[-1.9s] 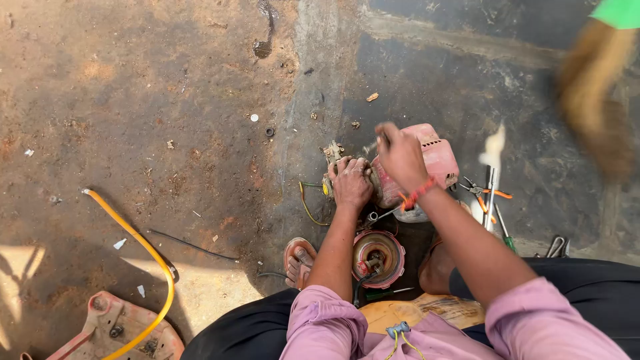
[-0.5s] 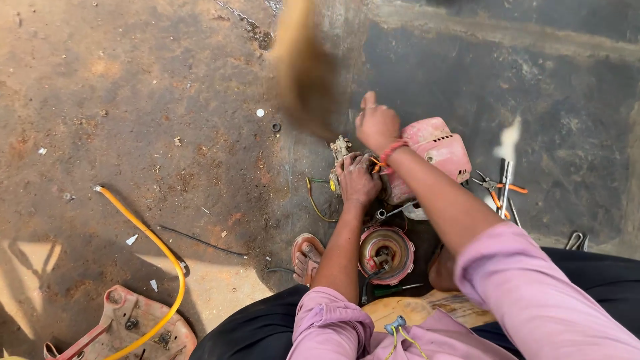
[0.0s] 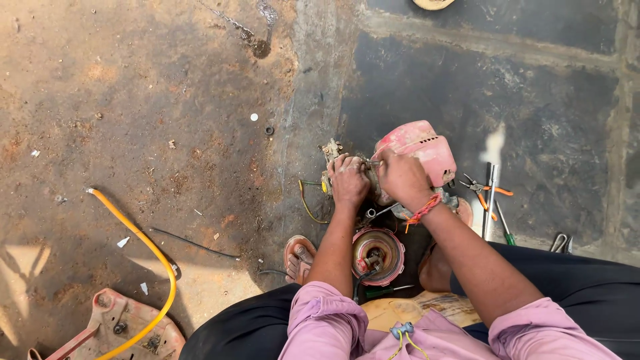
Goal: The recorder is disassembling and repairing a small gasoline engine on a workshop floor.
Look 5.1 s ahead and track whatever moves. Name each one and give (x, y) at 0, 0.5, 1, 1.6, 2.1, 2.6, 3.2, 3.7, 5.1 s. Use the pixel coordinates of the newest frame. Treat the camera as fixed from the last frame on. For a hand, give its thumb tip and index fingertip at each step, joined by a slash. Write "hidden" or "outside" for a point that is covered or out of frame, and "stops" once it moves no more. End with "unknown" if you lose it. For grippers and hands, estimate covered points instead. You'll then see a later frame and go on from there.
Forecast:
small silver open-end wrench: (374, 162) (368, 152) (362, 143) (356, 137) (352, 133) (389, 151) (425, 222) (397, 231) (403, 192)
small gasoline engine with pink cover and pump: (408, 165) (406, 165) (406, 168) (406, 163) (406, 167) (400, 171) (402, 169) (403, 164) (367, 142)
left hand: (362, 166)/(361, 163) (365, 170)/(363, 164) (363, 168)/(362, 162) (363, 168)/(362, 163) (367, 167)/(361, 160) (364, 162)/(363, 162) (368, 164)/(365, 159) (366, 161)/(363, 158) (335, 151)/(327, 149)
right hand: (381, 163)/(381, 158) (355, 133)/(360, 128) (370, 133)/(372, 128) (372, 149)/(376, 143) (357, 118)/(358, 113) (399, 150)/(395, 144) (438, 232)/(433, 226) (405, 243)/(401, 245) (405, 201)/(408, 207)

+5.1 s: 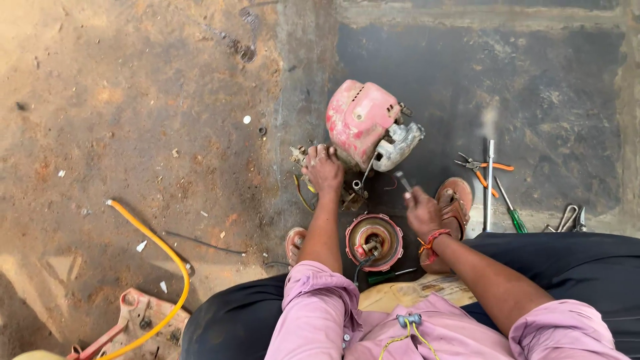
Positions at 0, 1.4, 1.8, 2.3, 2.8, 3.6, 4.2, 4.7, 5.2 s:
small silver open-end wrench: (405, 184) (376, 180) (377, 178) (376, 176) (376, 174) (357, 190) (362, 187) (368, 178) (367, 182)
small gasoline engine with pink cover and pump: (362, 138) (363, 136) (363, 135) (361, 131) (360, 128) (342, 148) (359, 149) (365, 145) (367, 146)
left hand: (333, 149)/(326, 148) (334, 150)/(328, 149) (329, 146)/(325, 147) (332, 144)/(322, 141) (328, 140)/(321, 144) (361, 238)/(353, 235) (357, 194)/(344, 183) (370, 196)/(351, 180) (372, 193)/(355, 180)
right hand: (407, 194)/(411, 199) (382, 189)/(386, 190) (382, 188)/(386, 188) (384, 186)/(389, 187) (383, 184)/(388, 183) (364, 198)/(367, 195) (370, 197)/(374, 192) (376, 187)/(366, 187) (376, 191)/(370, 194)

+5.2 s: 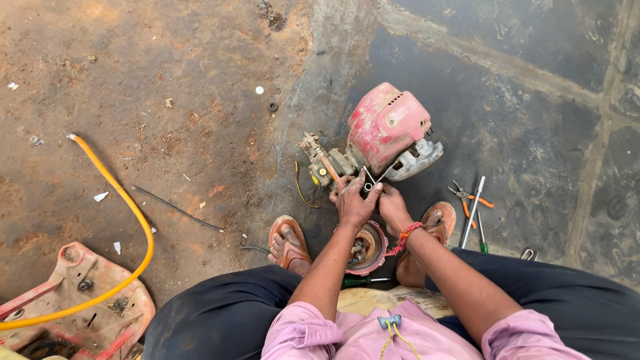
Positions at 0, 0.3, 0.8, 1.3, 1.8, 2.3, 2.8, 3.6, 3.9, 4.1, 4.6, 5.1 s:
left hand: (381, 186)/(363, 172) (380, 187)/(364, 171) (378, 190)/(361, 167) (374, 196)/(360, 166) (375, 196)/(359, 167) (376, 197)/(364, 170) (377, 190)/(357, 162) (372, 195)/(359, 162) (372, 195)/(358, 160) (369, 195)/(357, 159) (370, 194)/(356, 157) (350, 173)/(351, 158)
right hand: (378, 187)/(370, 189) (378, 188)/(374, 192) (382, 182)/(380, 186) (380, 180)/(376, 184) (380, 179)/(374, 186) (381, 182)/(375, 185) (386, 186)/(381, 192) (382, 183)/(373, 186) (378, 182)/(368, 184) (375, 174)/(370, 180) (376, 181)/(368, 181) (376, 173)/(376, 172)

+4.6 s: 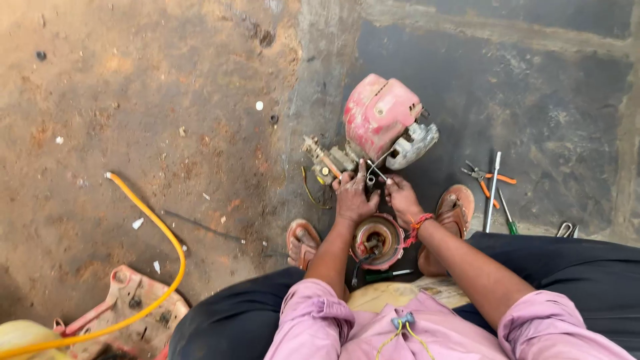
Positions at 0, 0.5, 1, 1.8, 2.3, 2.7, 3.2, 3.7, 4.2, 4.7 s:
small silver open-end wrench: (381, 174) (376, 169) (390, 162) (550, 156) (475, 192) (492, 179) (503, 177) (502, 176) (467, 173) (389, 171)
left hand: (378, 193)/(358, 159) (356, 175)/(356, 160) (312, 113)/(319, 112) (363, 169)/(360, 170) (363, 142)/(352, 156) (375, 175)/(363, 170) (385, 171)/(370, 167) (386, 167)/(381, 178) (379, 167)/(365, 171) (352, 169)/(349, 177)
right hand: (387, 179)/(380, 180) (380, 172)/(382, 171) (393, 159)/(395, 158) (573, 160)/(578, 158) (480, 202)/(482, 191) (502, 205)/(515, 207) (510, 197)/(535, 205) (508, 192)/(529, 195) (479, 181)/(490, 182) (405, 178)/(399, 173)

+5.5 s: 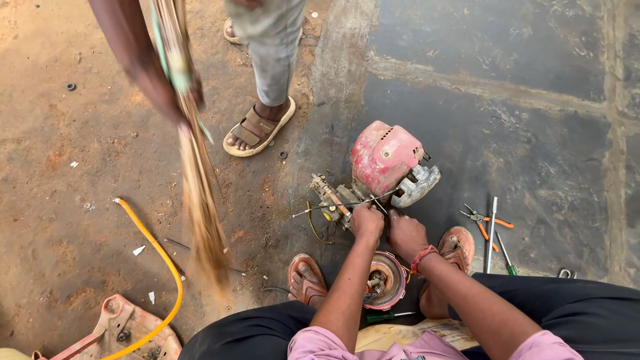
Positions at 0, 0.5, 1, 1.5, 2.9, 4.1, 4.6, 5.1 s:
small silver open-end wrench: (381, 207) (382, 208) (382, 209) (382, 210) (542, 203) (528, 227) (522, 229) (525, 235)
small gasoline engine with pink cover and pump: (382, 174) (380, 171) (381, 174) (382, 173) (379, 165) (376, 161) stops
left hand: (374, 206)/(374, 206) (365, 201)/(367, 201) (366, 202)/(366, 203) (369, 202)/(368, 200) (365, 185)/(364, 195) (362, 185)/(359, 193) (361, 180)/(359, 196) (360, 186)/(357, 192)
right hand: (393, 227)/(394, 218) (393, 226)/(396, 220) (391, 208)/(394, 207) (395, 228)/(396, 220) (565, 214)/(562, 206) (552, 234)/(545, 221) (543, 234)/(537, 223) (545, 240)/(535, 227)

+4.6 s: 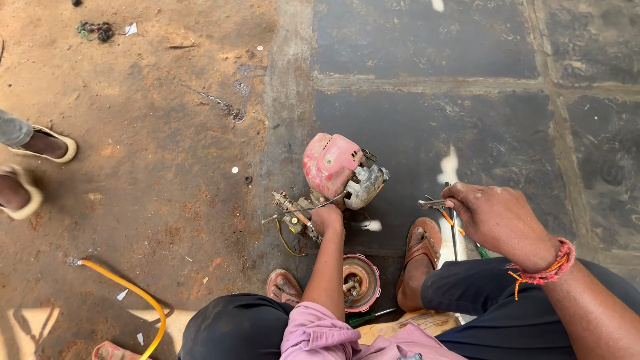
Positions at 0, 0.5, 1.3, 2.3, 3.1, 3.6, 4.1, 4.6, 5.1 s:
small silver open-end wrench: (435, 203) (437, 207) (435, 212) (433, 218) (436, 222) (434, 223) (437, 224) (429, 221) (423, 220)
left hand: (324, 198)/(327, 214) (324, 203)/(324, 210) (321, 198)/(325, 207) (324, 208)/(323, 211) (322, 202)/(322, 213) (324, 207)/(323, 214) (324, 215)/(314, 205) (331, 216)/(324, 211) (331, 215)/(327, 208)
right hand: (449, 202)/(448, 196) (450, 207)/(446, 199) (450, 212)/(448, 206) (446, 215)/(446, 208) (449, 220)/(448, 213) (449, 221)/(447, 215) (451, 223)/(450, 216) (442, 218)/(436, 211) (435, 215)/(430, 211)

